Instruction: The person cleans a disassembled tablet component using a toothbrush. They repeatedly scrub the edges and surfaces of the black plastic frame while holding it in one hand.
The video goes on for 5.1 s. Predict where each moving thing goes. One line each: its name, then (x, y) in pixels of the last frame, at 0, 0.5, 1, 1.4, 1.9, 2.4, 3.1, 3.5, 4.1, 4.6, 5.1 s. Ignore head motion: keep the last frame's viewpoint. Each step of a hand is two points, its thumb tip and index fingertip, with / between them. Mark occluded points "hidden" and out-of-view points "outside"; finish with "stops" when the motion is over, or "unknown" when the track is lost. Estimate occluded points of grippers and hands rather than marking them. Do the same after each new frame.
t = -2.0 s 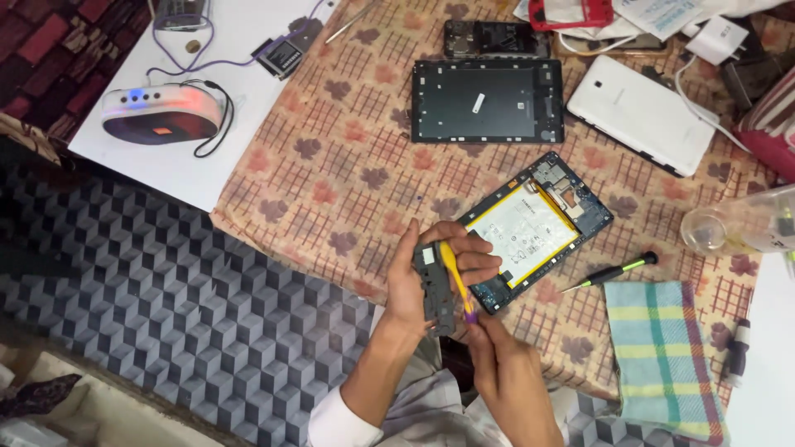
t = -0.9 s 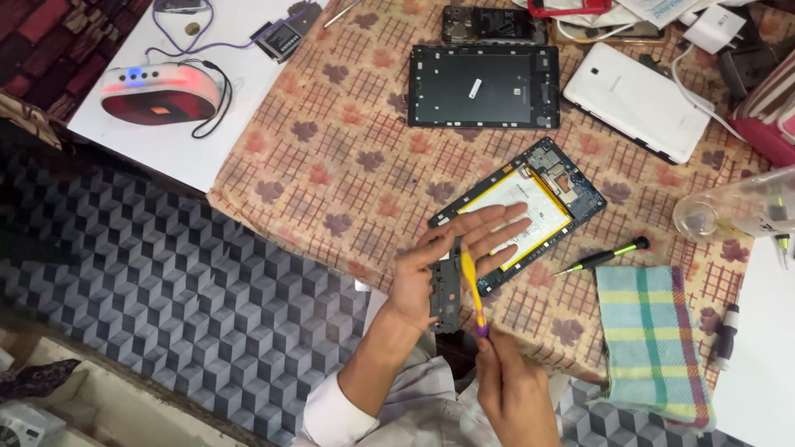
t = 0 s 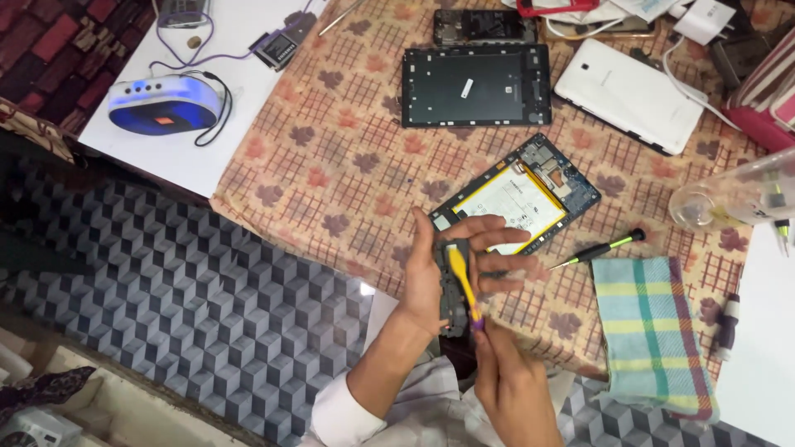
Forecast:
black plastic speaker module: (453, 289) (449, 289) (456, 291) (450, 289) (445, 292) (443, 291) (441, 292) (437, 291) (440, 290) (436, 276) (450, 285)
yellow and purple toothbrush: (472, 304) (470, 295) (472, 298) (468, 311) (465, 312) (457, 326) (479, 316) (480, 319) (481, 326) (469, 332) (473, 327)
left hand: (412, 210)/(501, 222) (391, 216)/(503, 227) (400, 216)/(513, 232) (393, 216)/(506, 232) (397, 223)/(494, 232) (388, 223)/(478, 236) (389, 218)/(474, 232) (421, 217)/(486, 220) (435, 217)/(501, 219) (397, 195)/(483, 210) (402, 205)/(509, 227)
right hand: (481, 342)/(484, 326) (479, 337)/(483, 321) (483, 338)/(485, 319) (480, 348)/(480, 334) (481, 344)/(481, 331) (477, 351)/(477, 338) (489, 357)/(487, 345) (492, 348)/(493, 332) (491, 356)/(492, 341) (479, 356)/(482, 340) (484, 360)/(483, 349)

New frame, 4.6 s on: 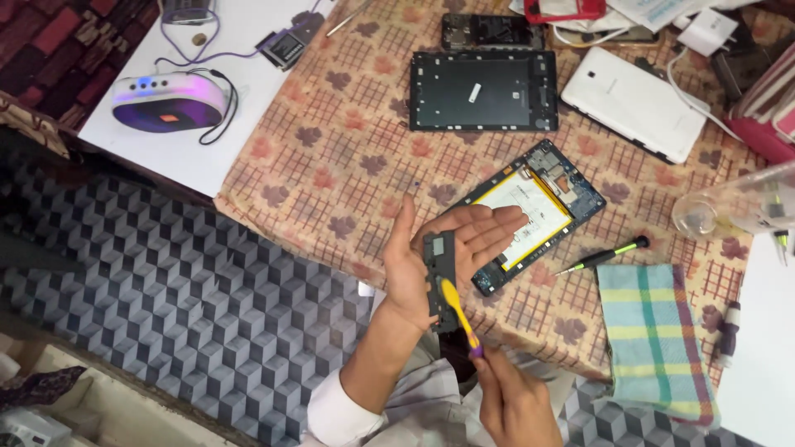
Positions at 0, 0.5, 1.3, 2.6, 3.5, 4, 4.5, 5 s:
black plastic speaker module: (441, 278) (455, 287) (444, 275) (438, 265) (456, 290) (442, 275) (422, 252) (428, 254)
yellow and purple toothbrush: (470, 334) (474, 329) (471, 344) (465, 328) (481, 316) (517, 299) (475, 308) (465, 297)
left hand: (403, 196)/(490, 212) (408, 205)/(515, 230) (378, 195)/(474, 232) (364, 202)/(436, 224) (444, 214)/(458, 249) (415, 202)/(441, 221) (396, 200)/(433, 193) (396, 197)/(440, 198)
right hand: (480, 359)/(483, 342) (484, 363)/(484, 352) (484, 370)/(482, 355) (477, 361)/(477, 346) (494, 355)/(497, 340) (479, 333)/(489, 329) (474, 325)/(471, 324) (474, 326)/(470, 323)

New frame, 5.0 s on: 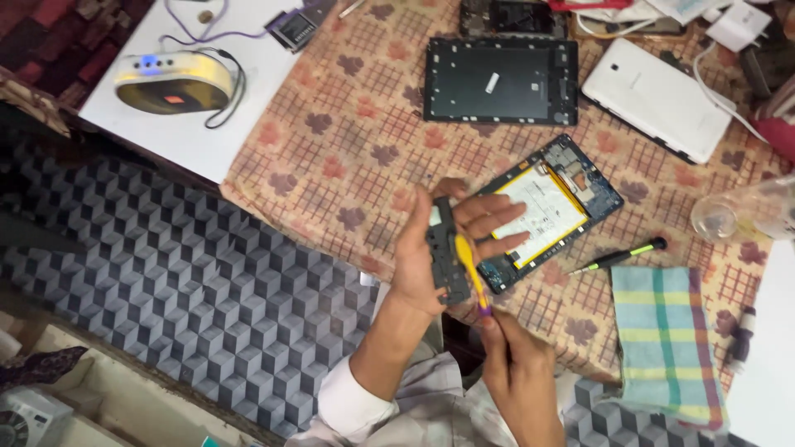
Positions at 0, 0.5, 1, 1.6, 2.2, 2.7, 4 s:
black plastic speaker module: (447, 251) (441, 246) (471, 262) (473, 257) (473, 246) (485, 241) (482, 239)
yellow and purple toothbrush: (481, 294) (482, 316) (500, 308) (501, 306) (505, 332) (507, 315) (490, 326)
left hand: (415, 190)/(461, 193) (409, 181)/(466, 202) (447, 202)/(497, 231) (442, 189)/(494, 224) (440, 175)/(493, 199) (456, 178)/(506, 197) (404, 173)/(501, 205)
right hand: (490, 324)/(486, 321) (493, 338)/(488, 328) (505, 330)/(497, 324) (513, 334)/(512, 323) (515, 356)/(516, 338) (516, 339)/(515, 326) (501, 346)/(501, 333)

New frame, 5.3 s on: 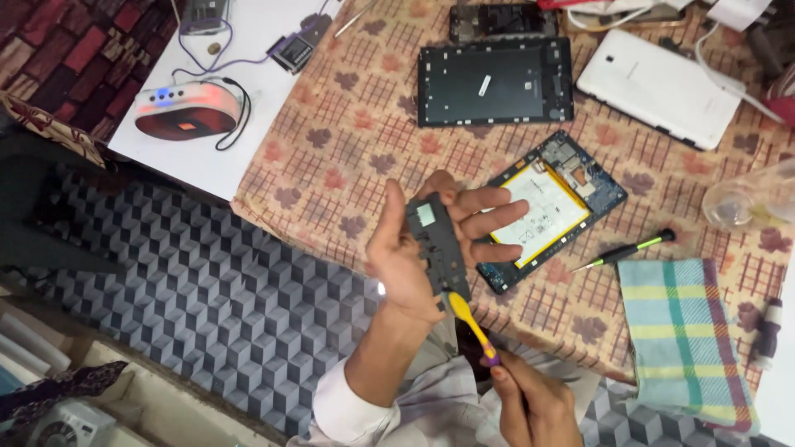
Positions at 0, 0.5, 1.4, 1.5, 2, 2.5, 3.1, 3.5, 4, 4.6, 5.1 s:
black plastic speaker module: (437, 247) (440, 244) (428, 234) (433, 235) (424, 237) (429, 256) (442, 253) (443, 248) (452, 249) (443, 251) (462, 253)
yellow and purple toothbrush: (484, 344) (493, 310) (476, 334) (475, 319) (473, 321) (478, 330) (485, 339) (490, 329) (498, 326) (531, 324) (540, 272)
left hand: (386, 181)/(447, 205) (387, 174)/(441, 190) (372, 164)/(435, 170) (372, 167)/(439, 168) (362, 172)/(438, 193) (365, 185)/(443, 208) (373, 184)/(449, 205) (377, 180)/(451, 201) (396, 175)/(459, 201) (402, 177)/(434, 203) (426, 193)/(485, 188)
right hand: (500, 362)/(496, 345) (505, 347)/(497, 337) (489, 359)/(486, 345) (486, 357)/(483, 343) (484, 353)/(482, 337) (489, 350)/(485, 339) (494, 363)/(494, 348) (503, 365)/(506, 345) (510, 357)/(516, 337) (526, 349)/(515, 347) (488, 307)/(497, 291)

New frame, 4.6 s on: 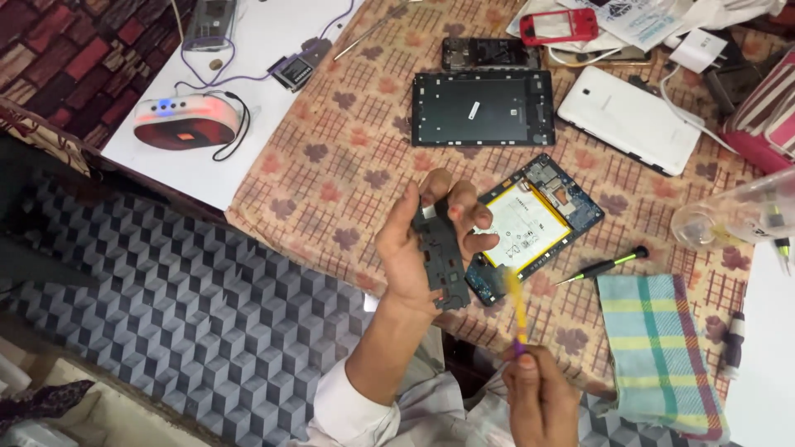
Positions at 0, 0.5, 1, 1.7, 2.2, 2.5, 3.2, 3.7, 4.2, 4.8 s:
black plastic speaker module: (441, 255) (459, 258) (444, 238) (445, 234) (437, 225) (447, 229) (454, 230) (461, 230) (452, 236) (482, 261)
yellow and purple toothbrush: (520, 332) (530, 280) (519, 312) (475, 329) (467, 335) (478, 293) (469, 321) (465, 313) (482, 330) (484, 330)
left hand: (404, 183)/(434, 208) (425, 200)/(482, 197) (416, 186)/(451, 150) (420, 183)/(464, 167) (410, 177)/(446, 167) (421, 181)/(460, 174) (430, 182)/(470, 174) (437, 182)/(479, 176) (439, 177)/(476, 183) (482, 197)/(520, 206)
right hand: (516, 356)/(505, 354) (480, 313)/(488, 298) (500, 347)/(525, 306) (485, 360)/(486, 320) (478, 364)/(481, 325) (490, 337)/(495, 297) (481, 356)/(484, 320) (479, 360)/(481, 320) (502, 354)/(492, 320) (517, 361)/(495, 322)

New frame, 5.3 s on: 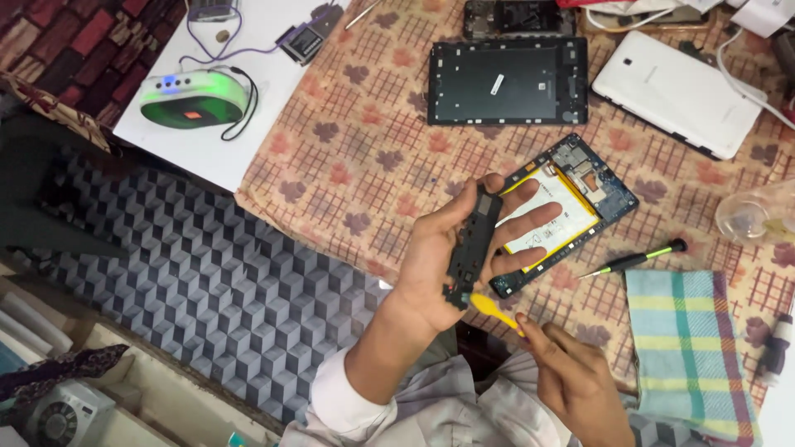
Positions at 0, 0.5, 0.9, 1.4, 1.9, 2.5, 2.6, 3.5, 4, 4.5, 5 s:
black plastic speaker module: (473, 245) (475, 239) (464, 235) (446, 243) (460, 238) (452, 236) (446, 233) (454, 247) (452, 247) (482, 254) (474, 252)
yellow and purple toothbrush: (515, 327) (498, 311) (498, 320) (498, 334) (493, 318) (520, 308) (528, 312) (513, 329) (505, 323) (509, 331) (524, 327)
left hand: (466, 178)/(501, 185) (463, 177)/(502, 181) (450, 171)/(488, 177) (427, 179)/(463, 191) (436, 179)/(479, 180) (423, 175)/(466, 184) (418, 171)/(455, 180) (428, 191)/(473, 203) (426, 195)/(476, 205) (457, 193)/(499, 217) (456, 187)/(490, 212)
right hand: (537, 351)/(519, 315) (525, 338)/(508, 306) (526, 342)/(507, 312) (525, 351)/(499, 323) (536, 344)/(507, 313) (563, 338)/(534, 302) (565, 338)/(538, 306) (539, 349)/(519, 319) (532, 344)/(515, 316) (537, 350)/(525, 325) (550, 352)/(528, 318)

